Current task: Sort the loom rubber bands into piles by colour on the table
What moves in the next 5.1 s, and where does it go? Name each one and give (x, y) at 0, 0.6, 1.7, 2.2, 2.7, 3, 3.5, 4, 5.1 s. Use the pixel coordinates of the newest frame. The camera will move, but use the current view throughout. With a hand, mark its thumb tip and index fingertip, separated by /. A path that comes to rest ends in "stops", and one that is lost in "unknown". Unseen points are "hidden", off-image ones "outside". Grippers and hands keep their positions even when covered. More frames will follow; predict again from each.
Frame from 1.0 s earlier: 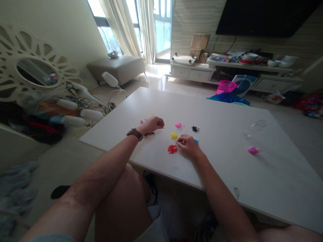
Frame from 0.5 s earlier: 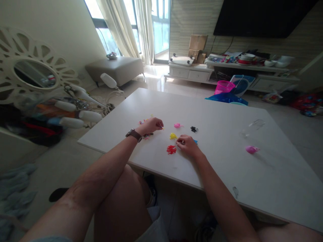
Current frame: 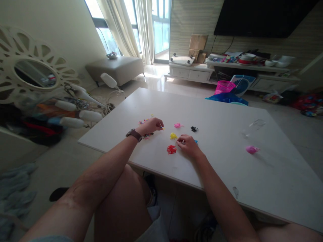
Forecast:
left hand: (162, 130)/(163, 128) (162, 131)/(163, 129) (162, 131)/(163, 129) (162, 132)/(163, 130) (166, 134)/(166, 132) (172, 136)/(172, 135) (174, 138)/(175, 138) (171, 143)/(172, 144) (172, 134)/(171, 133)
right hand: (179, 142)/(177, 145) (178, 142)/(178, 145) (179, 142)/(177, 145) (179, 142)/(177, 145) (177, 142)/(176, 143) (176, 141)/(173, 136) (178, 137)/(176, 138) (182, 136)/(180, 136) (174, 140)/(172, 137)

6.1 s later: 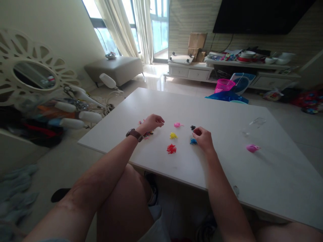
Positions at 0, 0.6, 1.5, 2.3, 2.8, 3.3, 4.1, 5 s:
yellow loom band: hidden hidden hidden hidden (160, 126) (175, 132) (174, 132) hidden
left hand: (164, 125)/(164, 124) (149, 129)/(150, 128) (150, 127)/(150, 126) (152, 126)/(153, 125) (162, 126)/(160, 126) (175, 132)/(176, 130) (175, 132)/(174, 131) (175, 124)/(173, 123)
right hand: (193, 133)/(193, 133) (196, 136)/(195, 137) (191, 139)/(188, 138) (190, 136)/(188, 136) (189, 135)/(187, 135) (178, 140)/(175, 135) (179, 138)/(177, 135) (180, 137)/(178, 135)

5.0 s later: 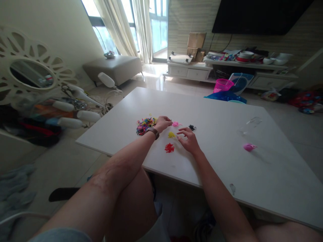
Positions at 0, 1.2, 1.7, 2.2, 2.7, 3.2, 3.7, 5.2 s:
black loom band: hidden (184, 129) (197, 129) (189, 128) hidden hidden hidden hidden
pink loom band: hidden hidden hidden hidden (181, 131) (181, 130) (182, 130) (173, 124)
left hand: (173, 124)/(171, 123) (181, 131)/(182, 130) (178, 129)/(179, 129) (179, 131)/(180, 130) (180, 134)/(180, 131) (179, 131)/(181, 130) (183, 129)/(182, 128) (172, 126)/(172, 125)
right hand: (178, 136)/(176, 135) (185, 129)/(185, 130) (197, 128)/(197, 130) (188, 130)/(187, 128) (183, 133)/(181, 133) (180, 133)/(181, 132) (183, 131)/(182, 134) (185, 131)/(184, 133)

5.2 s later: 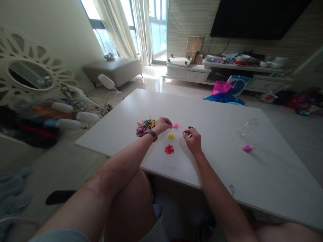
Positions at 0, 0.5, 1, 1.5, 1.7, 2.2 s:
left hand: (171, 127)/(172, 126) (174, 126)/(174, 124) (160, 119)/(161, 116) (153, 129)/(153, 128) (151, 131)/(153, 130) (153, 126)/(153, 125)

